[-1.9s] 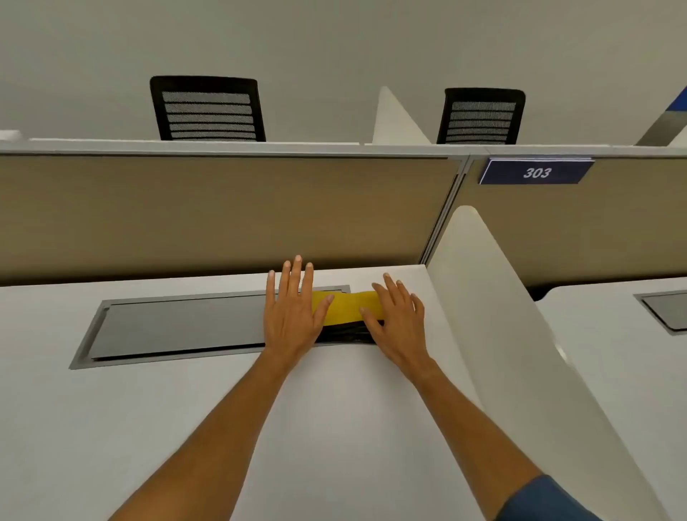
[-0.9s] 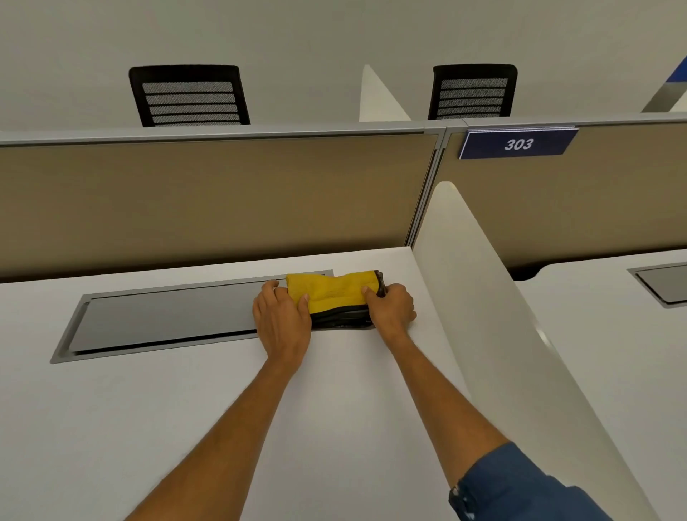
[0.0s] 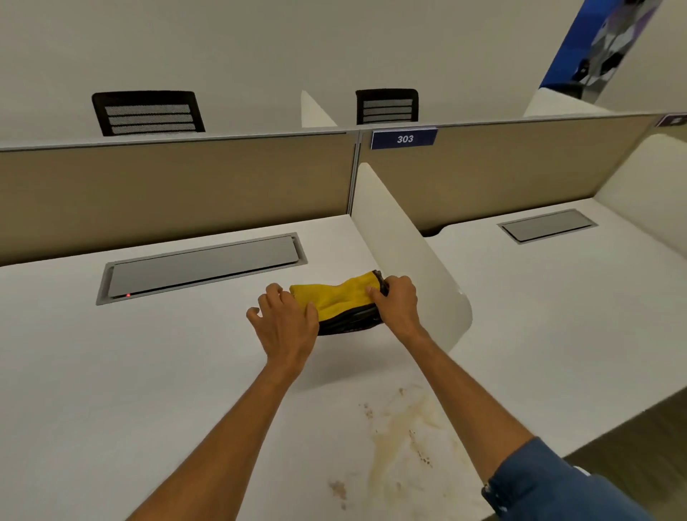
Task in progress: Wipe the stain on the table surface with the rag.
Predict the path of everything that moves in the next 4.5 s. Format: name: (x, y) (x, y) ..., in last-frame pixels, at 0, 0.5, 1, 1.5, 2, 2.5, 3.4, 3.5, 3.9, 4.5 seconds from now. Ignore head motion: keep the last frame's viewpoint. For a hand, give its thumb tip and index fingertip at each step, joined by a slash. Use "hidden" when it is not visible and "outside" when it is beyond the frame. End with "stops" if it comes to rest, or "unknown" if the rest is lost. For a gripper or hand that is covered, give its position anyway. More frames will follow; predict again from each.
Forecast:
yellow rag with black trim: (340, 304) (389, 375) (394, 401) (393, 402) (392, 401) (405, 397) (446, 452) (443, 463) (378, 518) (348, 477)
left hand: (307, 308)/(289, 309) (356, 381)/(340, 382) (360, 403)/(333, 405) (320, 406)/(296, 375) (306, 407)/(286, 374) (305, 407)/(287, 375) (306, 409)/(288, 376) (305, 408)/(287, 376) (279, 403)/(261, 372) (267, 400)/(248, 374)
right hand: (372, 290)/(383, 302) (422, 353)/(433, 367) (427, 386)/(439, 386) (391, 416)/(370, 390) (390, 431)/(359, 401) (404, 409)/(377, 396) (424, 468)/(417, 425) (418, 476)/(413, 432) outside/(343, 503) (317, 477)/(298, 443)

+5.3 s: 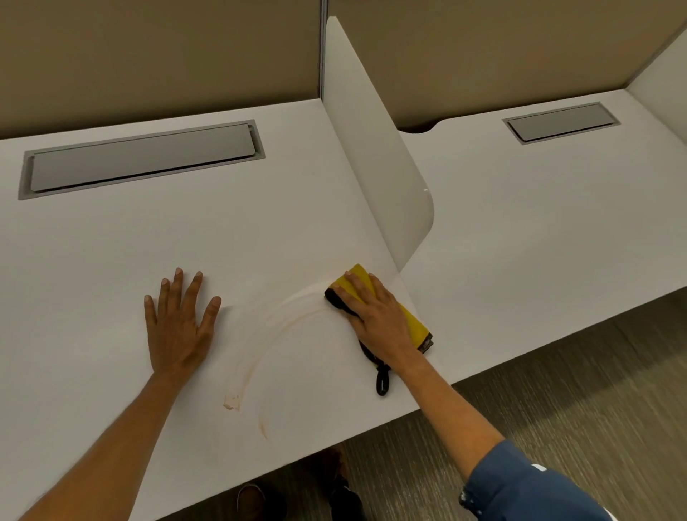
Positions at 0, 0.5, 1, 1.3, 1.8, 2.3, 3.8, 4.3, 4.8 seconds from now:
yellow rag with black trim: (379, 317) (426, 354) (401, 391) (359, 398) (328, 399) (310, 412) (267, 385) (298, 340) (370, 310)
left hand: (213, 302)/(195, 276) (216, 302)/(197, 277) (217, 303)/(198, 277) (218, 302)/(198, 277) (216, 304)/(200, 278) (202, 317)/(200, 286) (177, 308)/(176, 281) (176, 305)/(172, 281) (185, 307)/(179, 283)
right hand: (348, 309)/(340, 286) (396, 345)/(392, 316) (367, 378)/(368, 343) (320, 396)/(324, 356) (303, 409)/(300, 362) (283, 403)/(300, 364) (224, 414)/(206, 383) (262, 327)/(271, 298) (339, 287)/(354, 267)

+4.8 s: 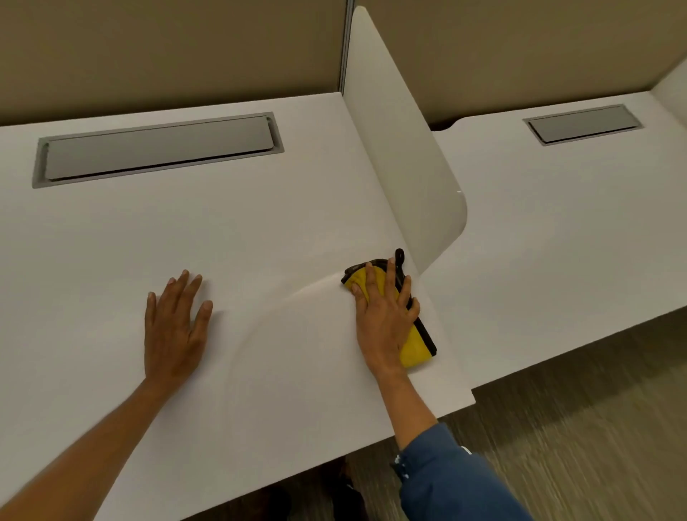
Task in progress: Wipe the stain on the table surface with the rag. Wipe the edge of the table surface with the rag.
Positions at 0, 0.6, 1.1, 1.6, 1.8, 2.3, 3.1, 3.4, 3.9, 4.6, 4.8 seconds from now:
yellow rag with black trim: (391, 314) (437, 350) (439, 356) (476, 421) (506, 463) (529, 371) (446, 321) (455, 337) (480, 384) (517, 449) (526, 455)
left hand: (203, 304)/(197, 279) (208, 306)/(201, 281) (228, 304)/(218, 275) (326, 280)/(315, 248) (352, 272)/(340, 240) (384, 237)/(369, 211) stops
right hand: (360, 289)/(375, 269) (410, 323)/(427, 302) (414, 335)/(429, 306) (454, 412)/(458, 366) (473, 437)/(475, 392) (518, 332)/(508, 316) (443, 297)/(426, 294) (446, 313)/(431, 312) (466, 359)/(450, 351) (496, 420)/(479, 412) (511, 419)/(491, 402)

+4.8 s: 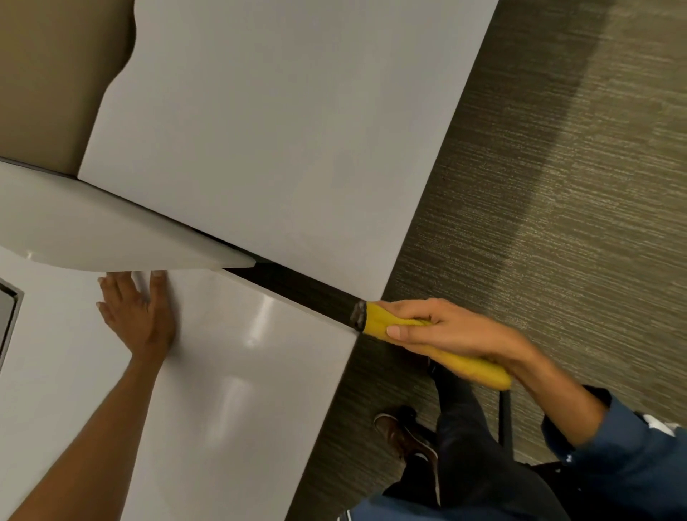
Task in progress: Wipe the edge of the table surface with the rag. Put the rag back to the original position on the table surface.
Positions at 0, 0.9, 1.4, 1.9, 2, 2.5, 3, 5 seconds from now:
yellow rag with black trim: (429, 343) (353, 409) (334, 442) (327, 453) (325, 454) (306, 506) outside outside
left hand: (152, 274)/(124, 265) (153, 273)/(127, 262) (153, 274)/(128, 261) (154, 275)/(130, 261) (154, 275)/(132, 262) (152, 276)/(127, 261) (149, 278)/(132, 261) outside
right hand: (387, 330)/(369, 321) (351, 370)/(345, 351) (334, 411)/(323, 410) (324, 425)/(325, 400) (322, 427)/(325, 401) (301, 479)/(306, 444) outside/(287, 487) (164, 520)/(191, 467)

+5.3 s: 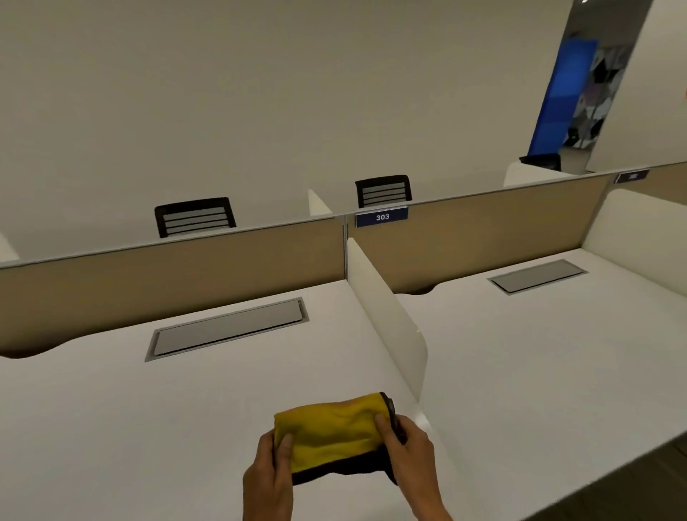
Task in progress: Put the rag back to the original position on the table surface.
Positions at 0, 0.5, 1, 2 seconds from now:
yellow rag with black trim: (335, 437) (308, 327) (301, 301) (306, 307)
left hand: (284, 433)/(285, 429) (275, 328)/(266, 324) (276, 296)/(273, 297) (281, 312)/(280, 294)
right hand: (375, 412)/(373, 426) (338, 306)/(339, 317) (322, 286)/(325, 297) (327, 295)/(329, 289)

